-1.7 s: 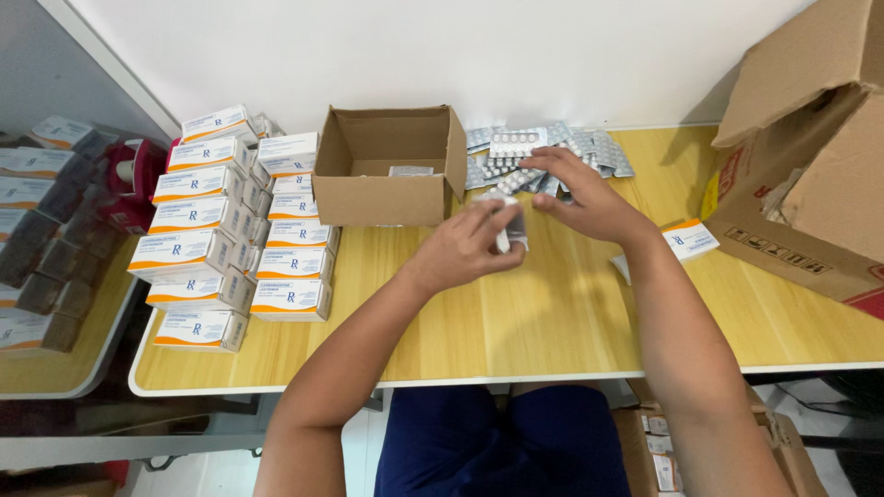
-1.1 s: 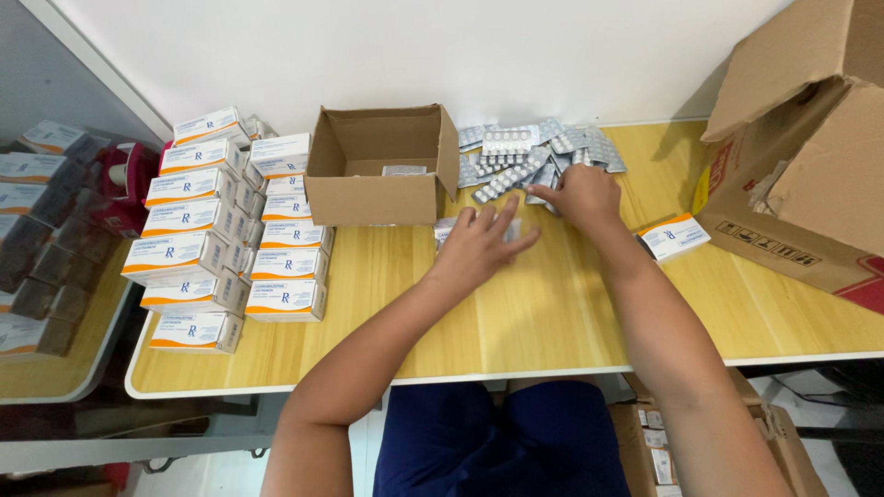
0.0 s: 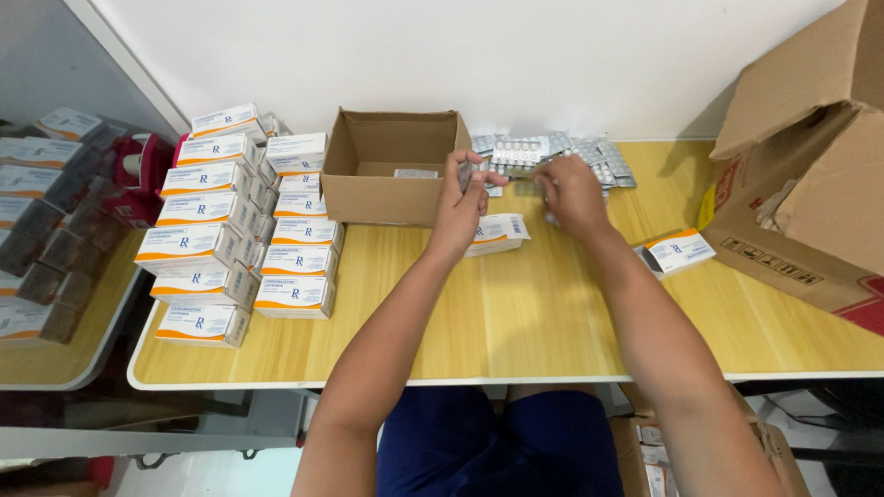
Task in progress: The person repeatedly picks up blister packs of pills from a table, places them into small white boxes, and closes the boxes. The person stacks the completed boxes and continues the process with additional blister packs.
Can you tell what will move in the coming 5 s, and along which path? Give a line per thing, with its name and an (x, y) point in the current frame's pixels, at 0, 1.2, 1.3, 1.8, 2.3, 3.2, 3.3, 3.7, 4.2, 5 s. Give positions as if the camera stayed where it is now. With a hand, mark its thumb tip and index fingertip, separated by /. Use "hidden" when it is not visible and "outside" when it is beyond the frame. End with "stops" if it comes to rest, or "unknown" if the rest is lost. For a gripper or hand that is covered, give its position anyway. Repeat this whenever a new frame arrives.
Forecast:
stack of silver blister packs: (470, 179) (483, 200) (482, 199) (475, 188) (476, 187) (475, 196) stops
left hand: (479, 168)/(481, 161) (489, 177)/(490, 168) (483, 179)/(488, 169) (491, 176)/(485, 170) (492, 174)/(491, 161) (493, 186)/(485, 172) (493, 186)/(487, 175) (509, 183)/(486, 171) (496, 182)/(490, 170) (507, 183)/(486, 175)
right hand: (539, 177)/(538, 171) (519, 199)/(520, 195) (533, 171)/(536, 166) (535, 155)/(534, 156) (528, 188)/(527, 182) (579, 246)/(538, 222) (567, 242)/(550, 221) (509, 197)/(511, 193) (537, 180)/(537, 175) (530, 170)/(538, 152)

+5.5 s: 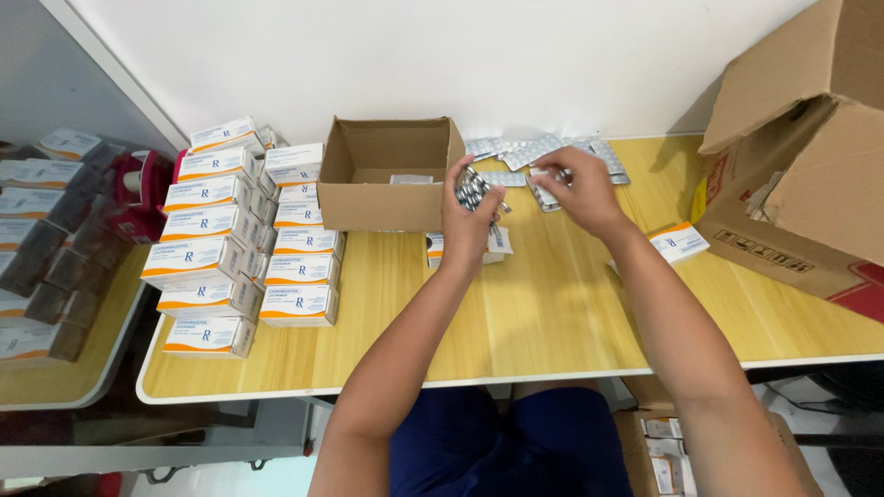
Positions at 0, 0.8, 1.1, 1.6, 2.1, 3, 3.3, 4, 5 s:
stack of silver blister packs: (477, 193) (481, 196) (483, 197) (482, 200) (493, 203) (518, 226) (517, 229) (489, 203) (495, 204)
left hand: (504, 190)/(475, 159) (505, 195)/(480, 165) (510, 192)/(485, 164) (504, 189)/(483, 164) (512, 194)/(497, 168) (511, 194)/(501, 179) (521, 205)/(522, 206) (508, 191)/(496, 185) (512, 198)/(504, 189)
right hand: (533, 180)/(539, 165) (542, 185)/(544, 169) (517, 207)/(507, 197) (553, 190)/(560, 193) (527, 206)/(528, 165) (507, 263)/(506, 183) (506, 267)/(504, 184) (523, 220)/(516, 204) (522, 216)/(519, 202)

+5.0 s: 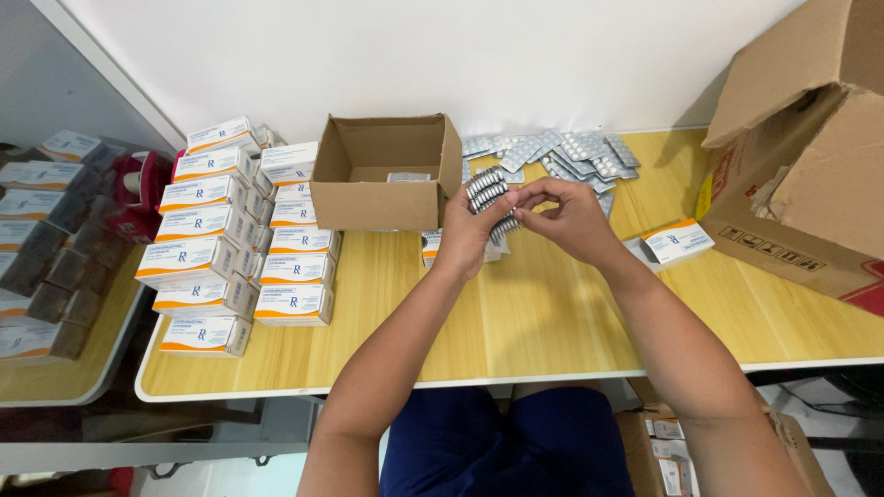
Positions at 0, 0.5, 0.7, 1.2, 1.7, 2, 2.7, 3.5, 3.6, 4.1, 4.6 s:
white and orange medicine box: (461, 247) (461, 247) (461, 247) (461, 247) (461, 247) (461, 247) (461, 247) (461, 247) (461, 247) (499, 247) (565, 212)
stack of silver blister packs: (492, 200) (492, 199) (492, 198) (492, 199) (492, 198) (492, 198) (493, 198) (490, 200) (491, 201) (552, 165) (578, 152)
left hand: (509, 194)/(502, 185) (508, 194)/(499, 183) (509, 194)/(499, 182) (510, 196)/(500, 183) (509, 196)/(498, 182) (508, 196)/(497, 182) (508, 194)/(497, 181) (507, 192)/(497, 187) (506, 193)/(499, 188) (496, 262)/(490, 201) (519, 233)/(519, 187)
right hand: (519, 212)/(516, 198) (514, 217)/(512, 195) (517, 211)/(516, 195) (514, 220)/(514, 195) (510, 223)/(514, 194) (508, 223)/(515, 194) (503, 227)/(512, 193) (491, 257)/(507, 197) (485, 242)/(507, 191) (553, 169)/(555, 156) (588, 159)/(575, 144)

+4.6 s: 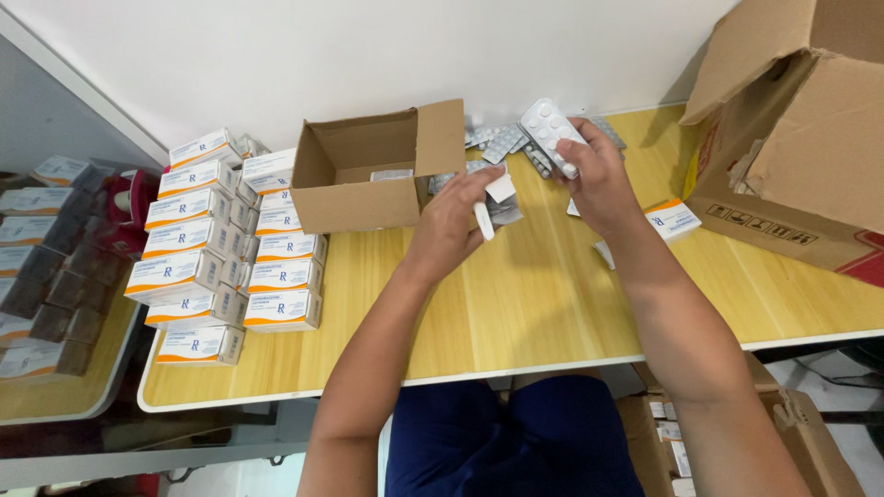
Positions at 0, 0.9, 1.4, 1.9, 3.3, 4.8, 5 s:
white and orange medicine box: (475, 199) (450, 175) (427, 162) (432, 161) (482, 188) (482, 199) (481, 201)
stack of silver blister packs: (555, 137) (516, 185) (494, 192) (492, 196) (486, 175) (483, 195) (482, 201)
left hand: (501, 223)/(494, 177) (483, 198)/(462, 178) (461, 193)/(465, 179) (462, 193)/(469, 181) (496, 209)/(476, 155) (481, 209)/(465, 151) (479, 210)/(463, 153)
right hand: (565, 143)/(553, 129) (539, 194)/(510, 180) (508, 199)/(497, 185) (498, 198)/(494, 182) (509, 204)/(483, 173) (489, 223)/(474, 183) (488, 223)/(471, 194)

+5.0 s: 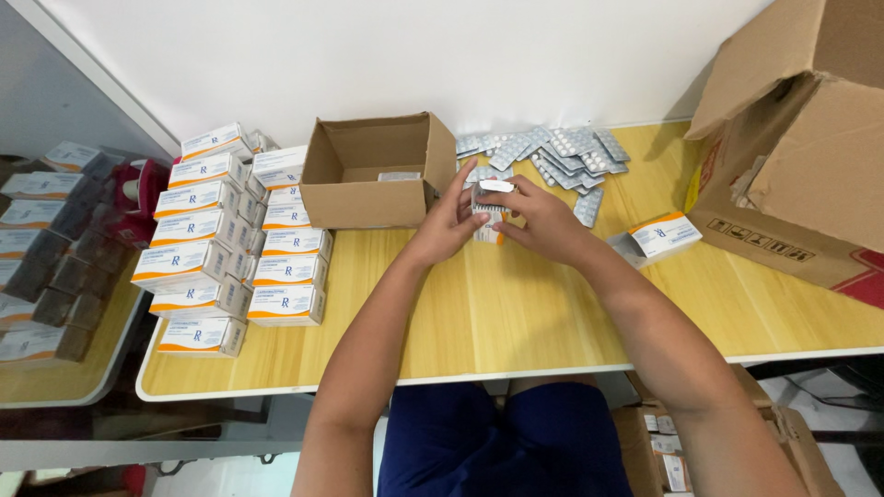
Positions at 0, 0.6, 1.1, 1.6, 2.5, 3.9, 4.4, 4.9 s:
white and orange medicine box: (489, 207) (495, 196) (504, 197) (505, 199) (506, 201) (507, 200) (497, 201) (495, 206)
stack of silver blister packs: (489, 207) (495, 199) (501, 200) (503, 202) (505, 202) (507, 201) hidden hidden
left hand: (486, 216)/(472, 160) (490, 219)/(491, 177) (498, 216)/(497, 176) (498, 218)/(497, 179) (499, 219)/(498, 182) (503, 221)/(498, 179) (497, 215)/(492, 192) (497, 213)/(481, 196)
right hand: (495, 229)/(479, 199) (511, 198)/(513, 179) (516, 196)/(520, 186) (512, 198)/(521, 188) (505, 200)/(520, 185) (498, 208)/(526, 187) (506, 200)/(520, 157) (504, 200)/(506, 194)

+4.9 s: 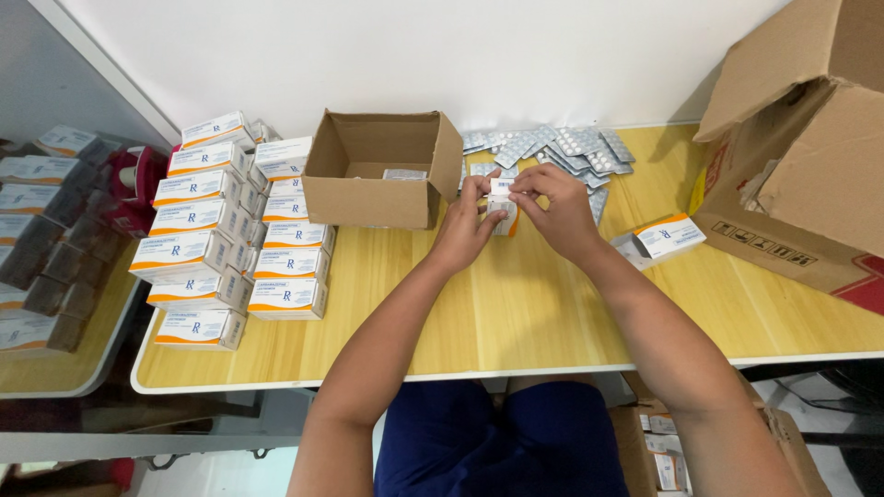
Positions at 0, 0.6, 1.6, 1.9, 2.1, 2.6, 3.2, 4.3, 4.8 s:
white and orange medicine box: (501, 202) (504, 201) (286, 332) (286, 330) (279, 325) (271, 318) stops
small bunch of silver blister packs: hidden hidden hidden hidden hidden hidden hidden (512, 187) (482, 208)
left hand: (503, 209)/(489, 191) (503, 210)/(492, 195) (270, 373)/(274, 332) (272, 366)/(277, 335) (268, 358)/(268, 328) (404, 300)/(420, 266) (510, 158)/(462, 123) (489, 161)/(499, 158) (484, 176)/(501, 183)
right hand: (512, 196)/(515, 190) (511, 212)/(514, 201) (424, 279)/(418, 268) (345, 348)/(322, 329) (328, 353)/(303, 328) (470, 264)/(460, 244) (608, 158)/(633, 134) (524, 172)/(528, 168) (565, 173)/(571, 172)

